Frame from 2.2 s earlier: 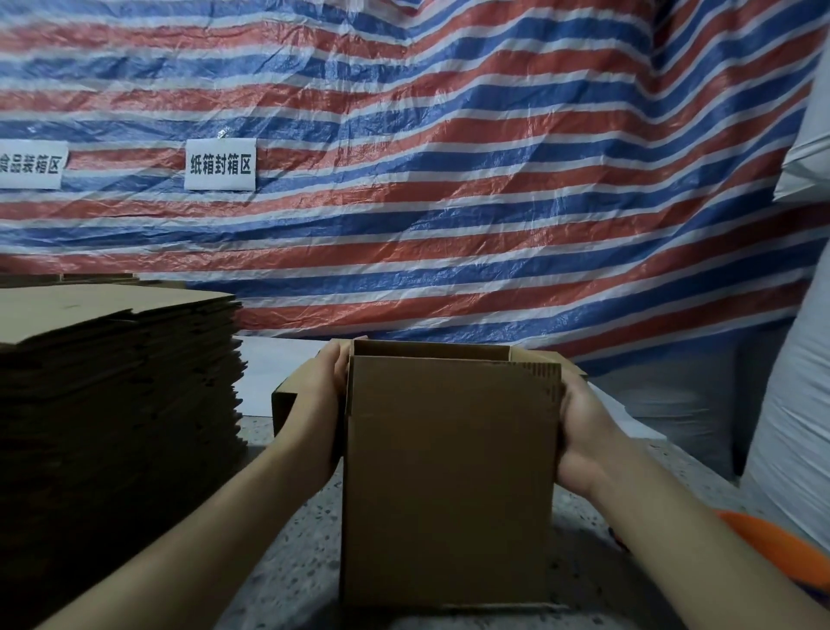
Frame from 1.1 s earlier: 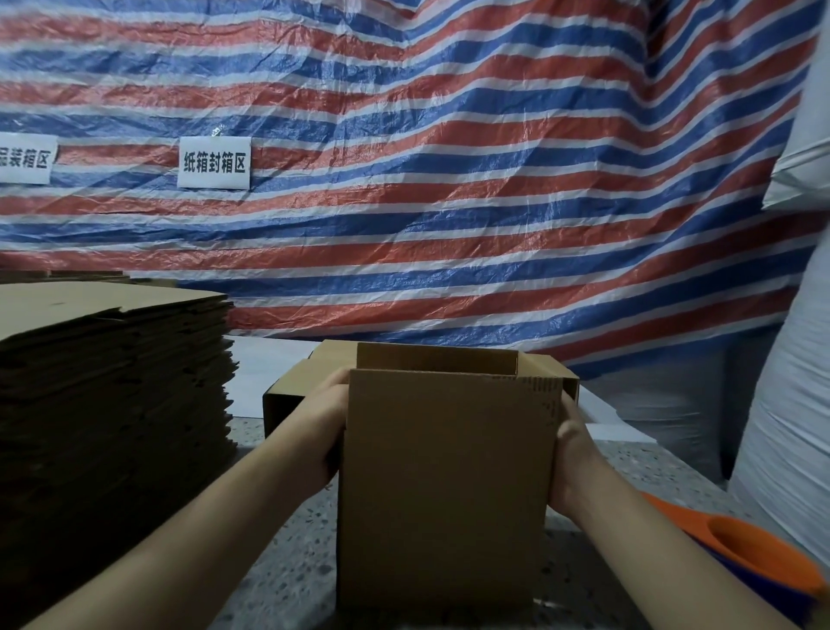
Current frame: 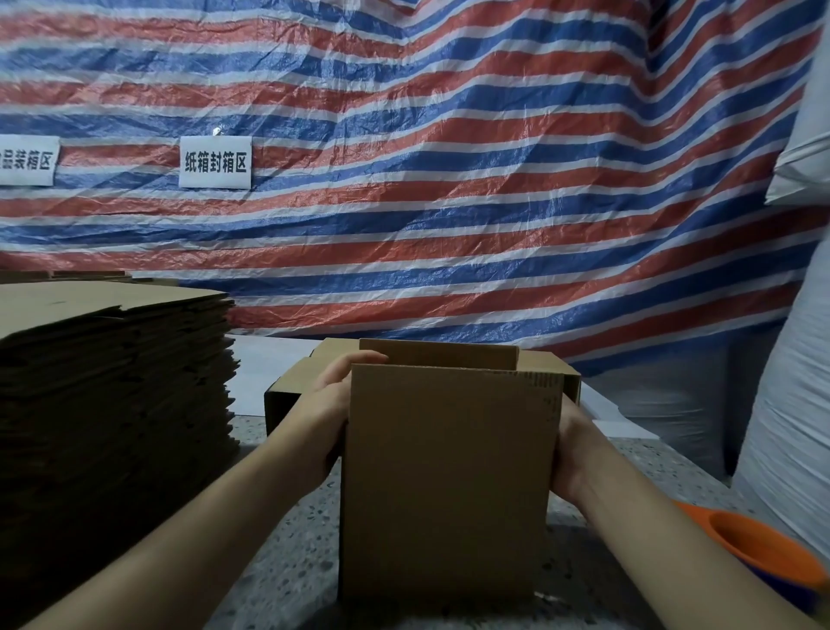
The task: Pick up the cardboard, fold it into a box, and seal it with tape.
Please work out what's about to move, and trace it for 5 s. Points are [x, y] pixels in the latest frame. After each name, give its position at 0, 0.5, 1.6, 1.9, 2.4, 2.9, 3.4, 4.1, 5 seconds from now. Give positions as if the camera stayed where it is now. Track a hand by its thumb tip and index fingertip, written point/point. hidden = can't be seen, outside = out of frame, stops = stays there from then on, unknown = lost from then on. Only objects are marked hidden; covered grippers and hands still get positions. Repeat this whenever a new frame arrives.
brown cardboard box: [449, 475] [450, 475] [452, 484] [452, 486] [453, 487] [453, 499] [452, 502] [453, 506] [456, 491]
orange and blue tape dispenser: [750, 552] [750, 552] [750, 552] [750, 552] [750, 552] [750, 552] [750, 552] [668, 438] [438, 295]
left hand: [384, 384]/[396, 364] [354, 331]/[400, 388] [384, 375]/[369, 324] [384, 379]/[386, 360] [391, 386]/[381, 396] [482, 425]/[461, 398] [482, 426]/[464, 407] [483, 427]/[462, 407] [461, 393]/[456, 381]
right hand: [512, 382]/[497, 413] [510, 386]/[498, 414] [499, 387]/[487, 357] [515, 381]/[492, 359] [505, 389]/[503, 400] [501, 387]/[495, 398] [589, 441]/[624, 444] [619, 408]/[658, 447] [464, 274]/[490, 326]

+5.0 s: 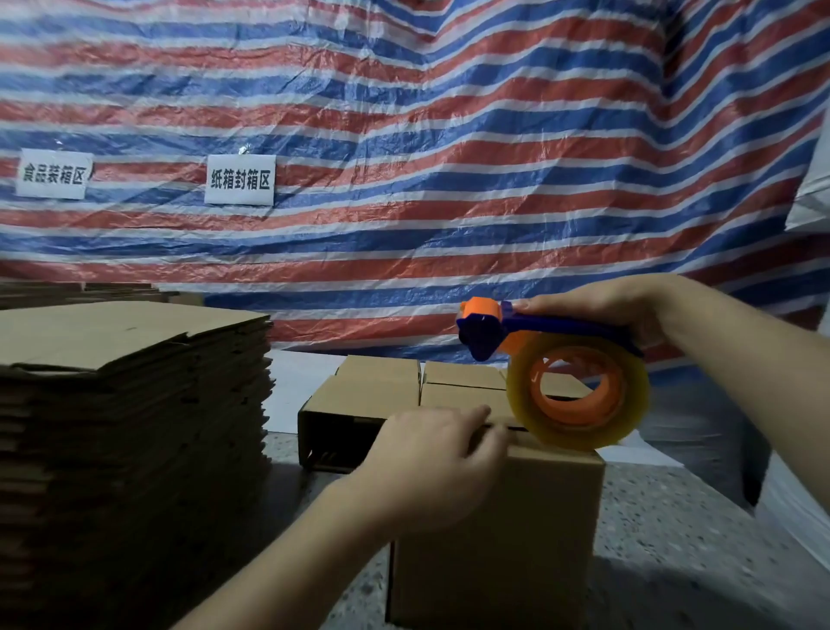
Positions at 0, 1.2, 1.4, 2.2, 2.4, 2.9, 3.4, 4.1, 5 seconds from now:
orange and blue tape dispenser: [560, 364] [512, 383] [512, 383] [559, 372] [551, 384] [548, 386] [546, 381] [542, 387] [549, 386]
left hand: [510, 424]/[498, 410] [421, 365]/[436, 366] [430, 363]/[437, 365] [403, 380]/[422, 391] [409, 374]/[421, 389] [395, 384]/[393, 417] [389, 400]/[390, 427] [403, 422]/[393, 460] [420, 400]/[416, 431]
right hand: [512, 309]/[529, 355] [475, 330]/[502, 355] [475, 329]/[501, 353] [519, 338]/[549, 350] [510, 348]/[538, 353] [482, 364]/[528, 371] [480, 368]/[529, 370] [472, 370]/[521, 374] [471, 374]/[516, 374]

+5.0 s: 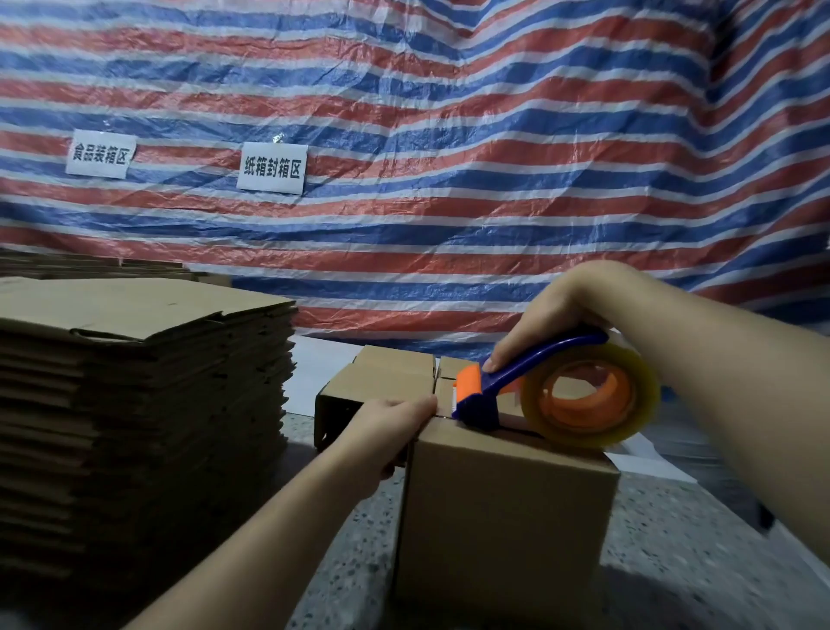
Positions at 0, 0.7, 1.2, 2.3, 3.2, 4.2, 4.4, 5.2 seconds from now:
brown cardboard box: [503, 509] [507, 515] [508, 525] [497, 528] [499, 526] [493, 521] stops
orange and blue tape dispenser: [565, 387] [658, 411] [667, 420] [744, 438] [715, 594] [808, 623] stops
left hand: [436, 394]/[431, 423] [442, 397]/[433, 430] [561, 477]/[513, 437] [631, 496]/[579, 440] [637, 494]/[600, 435] [626, 491]/[585, 432] [623, 512]/[586, 432] [564, 502]/[524, 425]
right hand: [488, 373]/[533, 376] [578, 398]/[629, 404] [577, 401]/[633, 411] [660, 418]/[692, 424] [650, 571]/[717, 606] [583, 452]/[556, 469] [579, 460]/[552, 487] [602, 447]/[549, 464]

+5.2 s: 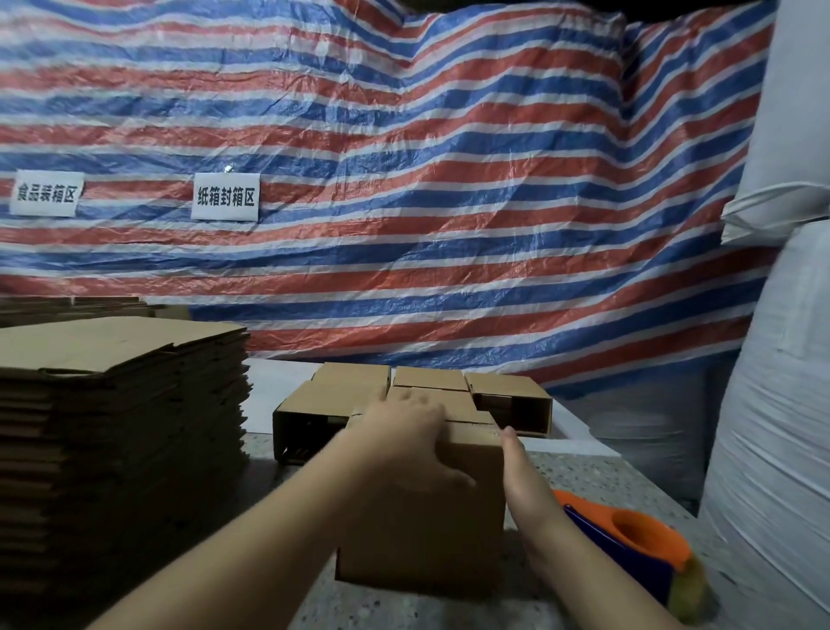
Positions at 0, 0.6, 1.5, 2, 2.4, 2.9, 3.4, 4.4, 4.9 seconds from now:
brown cardboard box: [423, 500] [422, 505] [438, 492] [471, 448] [552, 390] [528, 431] [532, 424] [520, 427] [520, 427]
left hand: [470, 472]/[444, 415] [436, 455]/[406, 418] [380, 427]/[362, 448] [412, 410]/[389, 402] [505, 382]/[498, 353] [488, 415]/[487, 405] [519, 411]/[495, 394] [306, 335]/[299, 339] [191, 359]/[159, 357]
right hand: [504, 425]/[469, 446] [447, 415]/[442, 380] [496, 415]/[512, 448] [525, 436]/[515, 441] [590, 370]/[587, 378] [565, 418]/[559, 422] [569, 386]/[569, 397] [384, 418]/[392, 456] [262, 345]/[277, 296]

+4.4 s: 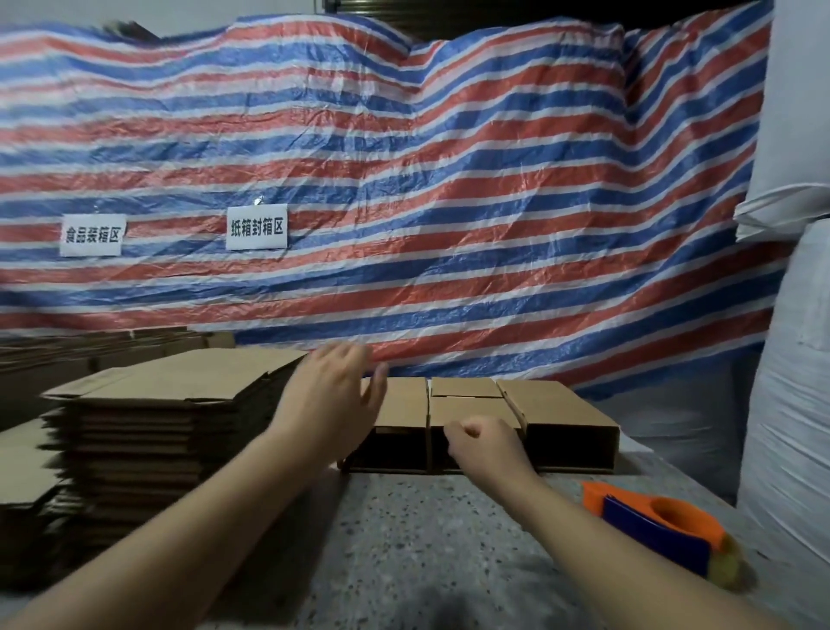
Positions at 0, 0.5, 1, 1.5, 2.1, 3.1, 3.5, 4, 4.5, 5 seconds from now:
brown cardboard box: [182, 374] [178, 375] [187, 364] [392, 323] [485, 399] [483, 521] [512, 532] [485, 542] [502, 550] [507, 552]
left hand: [389, 360]/[378, 363] [281, 383]/[252, 383] [269, 334]/[263, 334] [369, 199]/[361, 203] [430, 303]/[406, 276] [406, 413]/[406, 435] [421, 420]/[438, 428] [397, 435]/[439, 452] [402, 423]/[451, 447] [428, 433]/[467, 475]
right hand: [447, 425]/[459, 456] [341, 369]/[346, 326] [345, 369]/[363, 317] [491, 212]/[489, 240] [574, 288]/[565, 318] [570, 408]/[573, 423] [563, 413]/[536, 441] [547, 478]/[535, 512] [583, 441]/[545, 455] [594, 435]/[547, 452]

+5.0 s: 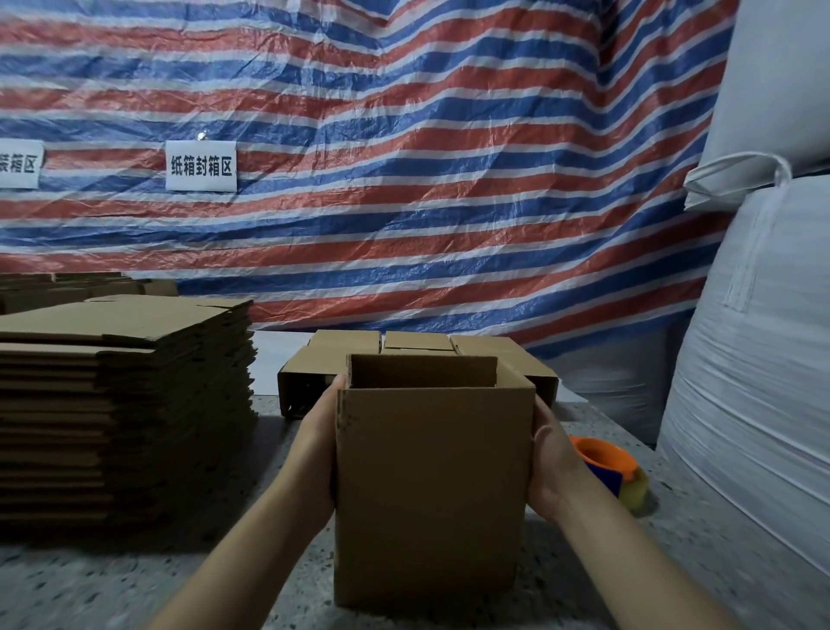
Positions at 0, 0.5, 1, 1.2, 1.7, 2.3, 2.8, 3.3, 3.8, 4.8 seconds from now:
orange and blue tape dispenser: [610, 472] [610, 472] [610, 472] [610, 472] [610, 472] [610, 472] [610, 472] [610, 472] [610, 472] [516, 288]
brown cardboard box: [433, 483] [433, 483] [432, 486] [433, 486] [430, 485] [429, 493] [429, 495] [428, 499] stops
left hand: [362, 371]/[396, 410] [375, 406]/[380, 406] [367, 412]/[367, 393] [370, 405]/[381, 401] [354, 408]/[391, 394] [362, 404]/[337, 360] [369, 410]/[373, 366] [387, 395]/[391, 406] [485, 439]/[474, 393] [479, 419]/[475, 395]
right hand: [527, 376]/[481, 391] [526, 389]/[486, 406] [496, 405]/[489, 430] [496, 405]/[488, 429] [495, 405]/[488, 424] [493, 396]/[470, 389] [491, 403]/[473, 386] [485, 405]/[478, 408] [527, 377]/[527, 396] [514, 258]/[508, 295]

